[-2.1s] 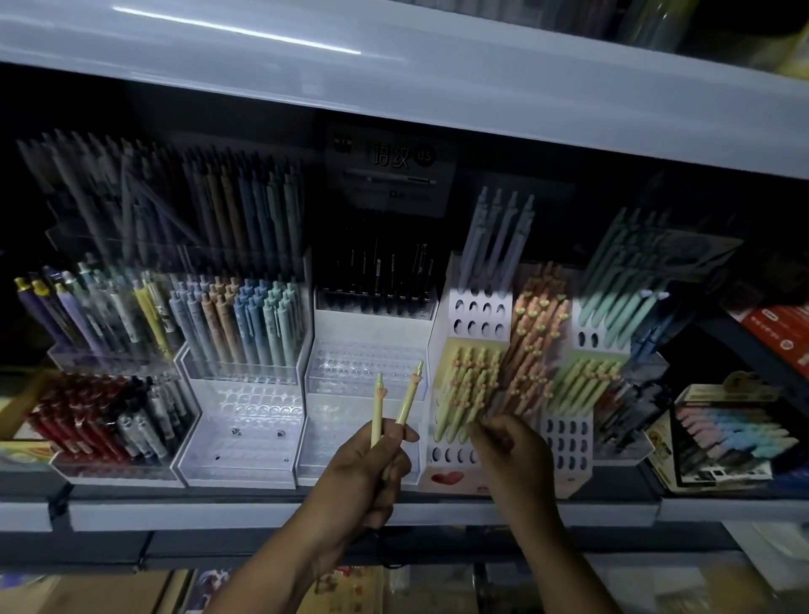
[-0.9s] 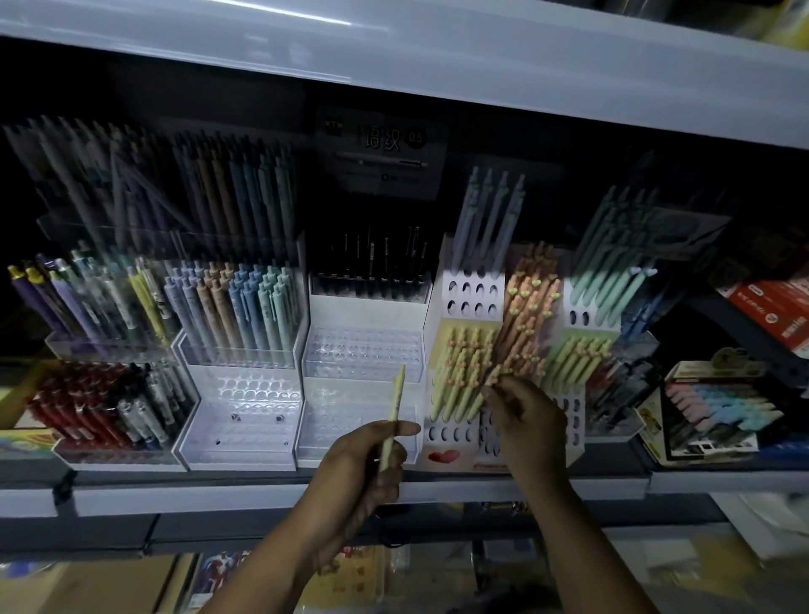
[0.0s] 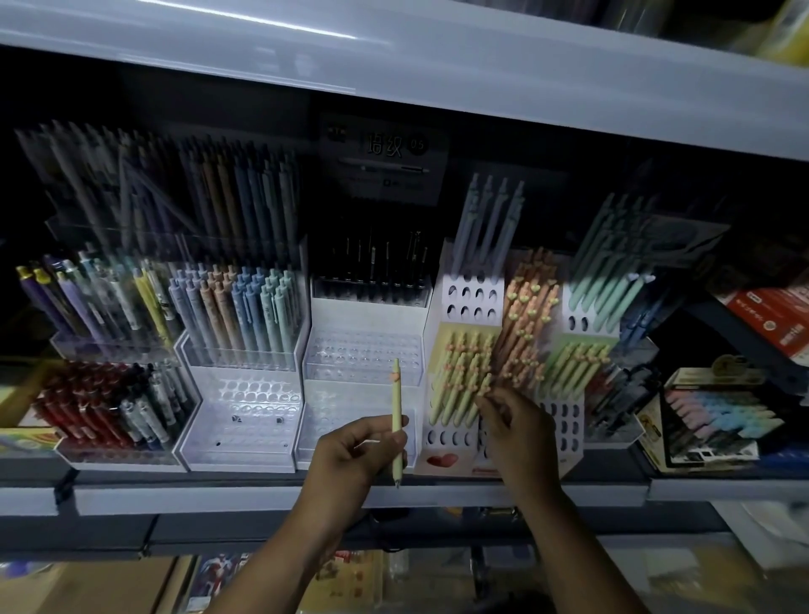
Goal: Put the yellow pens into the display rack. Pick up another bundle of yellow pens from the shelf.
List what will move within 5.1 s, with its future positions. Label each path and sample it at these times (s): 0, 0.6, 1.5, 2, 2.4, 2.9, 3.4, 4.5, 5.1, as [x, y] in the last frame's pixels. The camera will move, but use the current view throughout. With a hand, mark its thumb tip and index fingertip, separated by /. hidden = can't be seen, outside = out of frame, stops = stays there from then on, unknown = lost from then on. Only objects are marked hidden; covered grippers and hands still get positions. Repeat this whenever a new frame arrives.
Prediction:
yellow pen: [397, 423] [397, 421] [452, 407] [438, 418] [435, 418] hidden hidden hidden hidden
left hand: [403, 436]/[410, 420] [405, 432]/[411, 415] [398, 450]/[402, 441] [393, 442]/[397, 430] [392, 427]/[392, 408] [359, 431]/[352, 399] unknown
right hand: [480, 398]/[481, 401] [455, 408]/[452, 413] [455, 409]/[456, 418] [438, 418]/[440, 422] [441, 423]/[443, 417] [396, 413]/[391, 393] outside unknown

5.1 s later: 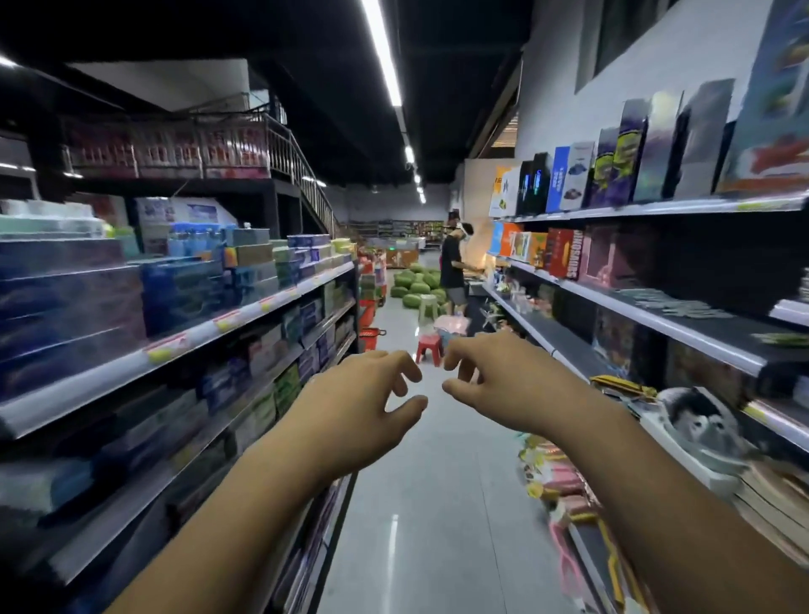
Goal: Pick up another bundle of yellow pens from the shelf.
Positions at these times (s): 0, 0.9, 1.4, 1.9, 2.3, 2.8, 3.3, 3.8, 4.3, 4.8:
bundle of yellow pens: hidden hidden [795, 342] [795, 342] [795, 342] [791, 346] [783, 344] [772, 340] [792, 323] [773, 306]
left hand: [432, 394]/[427, 376] [483, 277]/[482, 275] [558, 279]/[560, 278] [654, 291]/[660, 289] [714, 301]/[726, 299] [790, 321]/[785, 326] [777, 336]/[802, 322] [768, 338]/[795, 325] [774, 328]/[783, 319] [783, 309]/[792, 307]
right hand: [440, 381]/[442, 367] [491, 280]/[496, 278] [570, 283]/[575, 282] [670, 297]/[677, 297] [729, 317]/[740, 317] outside outside/[802, 343] [801, 326]/[794, 334] outside/[808, 336] [762, 287]/[771, 293]

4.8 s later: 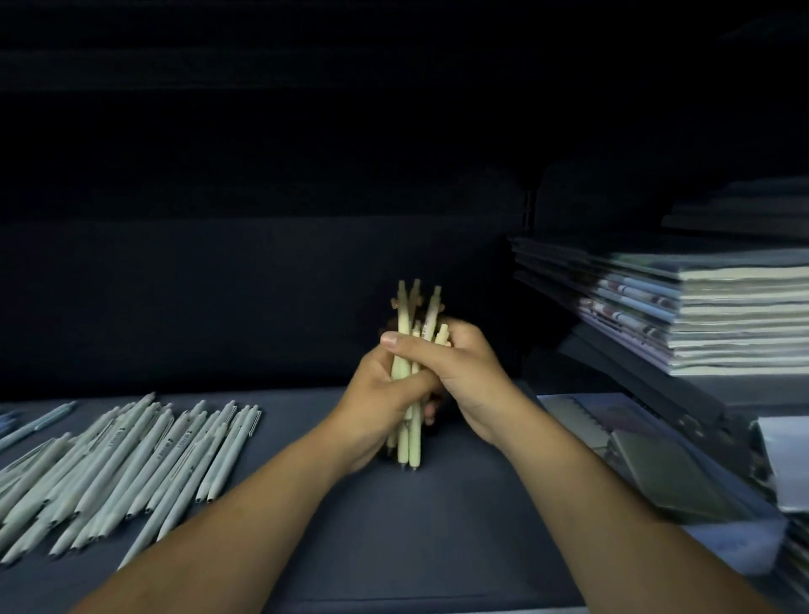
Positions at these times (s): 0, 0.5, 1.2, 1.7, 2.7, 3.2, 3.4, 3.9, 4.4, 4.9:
bundle of yellow pens: [413, 373] [429, 373] [424, 382] [425, 372] [420, 391] [444, 370] [457, 370] [418, 343] [502, 339] hidden
left hand: [441, 374]/[449, 361] [466, 390]/[471, 389] [464, 419]/[463, 390] [467, 413]/[459, 401] [465, 417]/[468, 402] [483, 424]/[471, 410] [487, 437]/[474, 412] [453, 370]/[443, 370] [550, 414]/[499, 417] unknown
right hand: [383, 335]/[391, 342] [396, 349]/[398, 352] [385, 365]/[398, 334] [394, 359]/[394, 320] [385, 374]/[393, 333] [427, 322]/[431, 329] [441, 321]/[453, 334] [417, 329]/[445, 308] outside unknown

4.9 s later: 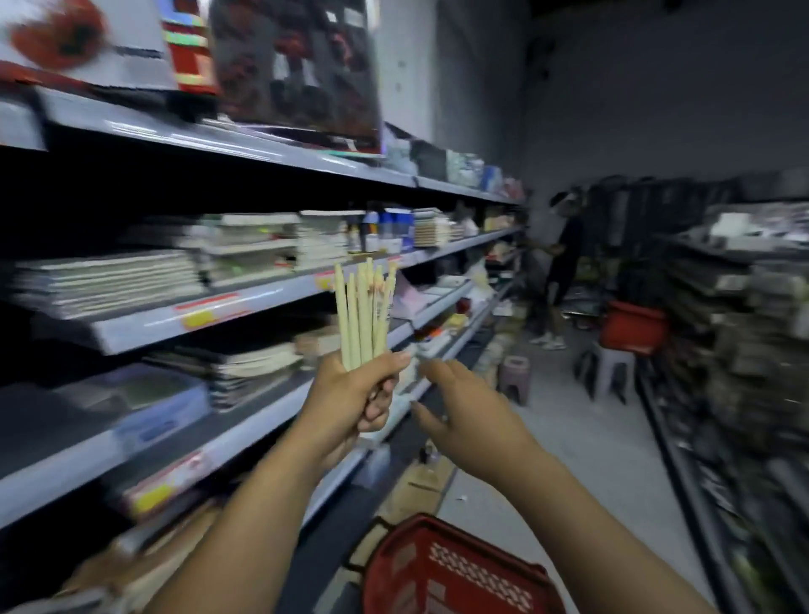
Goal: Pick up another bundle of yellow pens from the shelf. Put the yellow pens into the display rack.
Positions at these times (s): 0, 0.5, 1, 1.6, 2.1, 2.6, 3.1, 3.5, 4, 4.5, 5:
bundle of yellow pens: [363, 329] [631, 350] [628, 324] [622, 303] [577, 297] [547, 289] [511, 283] [491, 281] [487, 279] [483, 283] [481, 286]
left hand: [407, 357]/[386, 382] [669, 365]/[652, 377] [650, 334]/[644, 344] [636, 309]/[634, 313] [587, 301]/[584, 304] [555, 291]/[554, 294] [516, 283]/[521, 288] [495, 280]/[499, 284] [490, 281]/[496, 280] [486, 284]/[487, 283] [486, 286]/[488, 289]
right hand: [411, 399]/[415, 362] [681, 374]/[676, 351] [669, 341]/[670, 331] [646, 313]/[643, 307] [591, 299]/[589, 295] [557, 291]/[555, 289] [520, 282]/[515, 280] [498, 277]/[496, 278] [490, 276]/[490, 278] [483, 281]/[485, 280] [480, 286]/[483, 286]

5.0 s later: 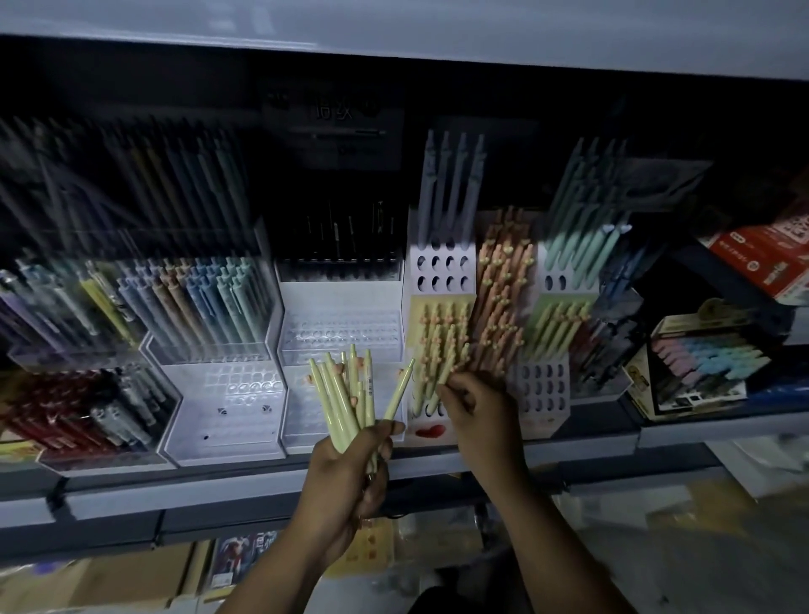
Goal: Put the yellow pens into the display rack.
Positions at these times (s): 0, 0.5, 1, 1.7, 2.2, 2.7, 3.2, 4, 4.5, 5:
bundle of yellow pens: [349, 410] [353, 401] [351, 400] [363, 399] [357, 406] [361, 406] [364, 404] [382, 405] [376, 409] [376, 413]
yellow pen: [397, 396] [405, 388] [400, 388] [418, 391] [475, 367] [446, 389] [446, 388] hidden hidden hidden
yellow pen: hidden hidden hidden hidden hidden hidden hidden [445, 386] [476, 376] [463, 385]
left hand: [386, 425]/[397, 449] [392, 416]/[393, 422] [392, 416]/[392, 419] [403, 416]/[411, 425] [404, 431]/[386, 441] [405, 431]/[384, 450] [404, 424]/[389, 443] [416, 424]/[414, 447] [411, 421]/[413, 461] [409, 425]/[415, 464]
right hand: [439, 387]/[445, 401] [428, 393]/[434, 391] [429, 396]/[438, 400] [420, 397]/[411, 402] [468, 374]/[469, 385] [440, 389]/[451, 403] [438, 403]/[457, 400] [451, 382]/[445, 387] [481, 373]/[483, 384] [471, 387]/[469, 388]

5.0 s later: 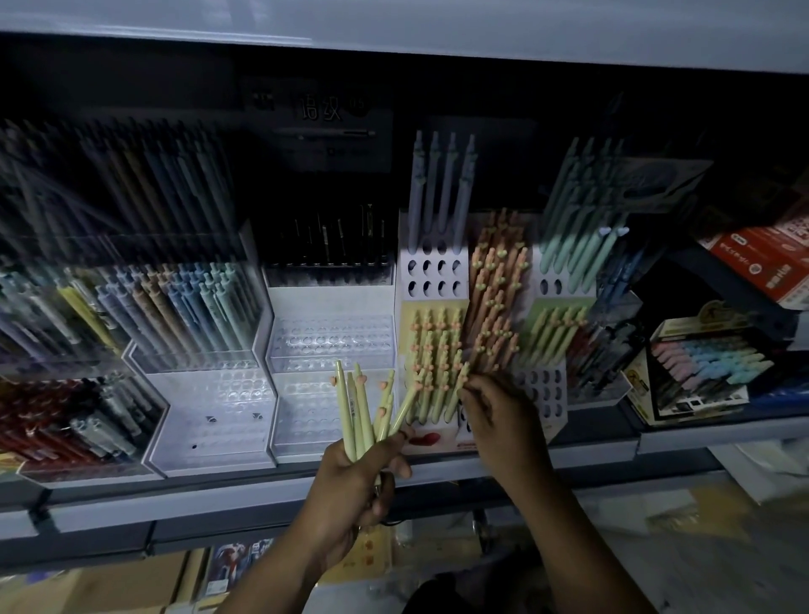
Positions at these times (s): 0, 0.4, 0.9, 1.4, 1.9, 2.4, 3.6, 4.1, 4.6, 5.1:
bundle of yellow pens: [365, 423] [367, 423] [383, 421] [465, 397] [506, 409] [505, 395] [514, 380] [498, 381] [485, 381] [492, 385]
yellow pen: [403, 411] [407, 413] [429, 410] [539, 379] [584, 351] [546, 354] [583, 336] stops
yellow pen: hidden hidden hidden hidden hidden hidden [537, 363] [568, 341] [555, 348] [547, 353]
left hand: [400, 436]/[405, 476] [403, 439]/[407, 481] [420, 435]/[424, 482] [505, 411]/[510, 457] [551, 424]/[541, 452] [525, 396]/[552, 427] [549, 386]/[552, 432] [523, 382]/[523, 428] [525, 384]/[528, 415] [531, 387]/[531, 419]
right hand: [464, 394]/[463, 395] [447, 399]/[459, 400] [455, 399]/[461, 399] [536, 375]/[532, 383] [563, 354]/[571, 354] [530, 357]/[533, 362] [537, 375]/[537, 383] [575, 335]/[572, 340] [561, 346]/[561, 351] [545, 359]/[548, 354]

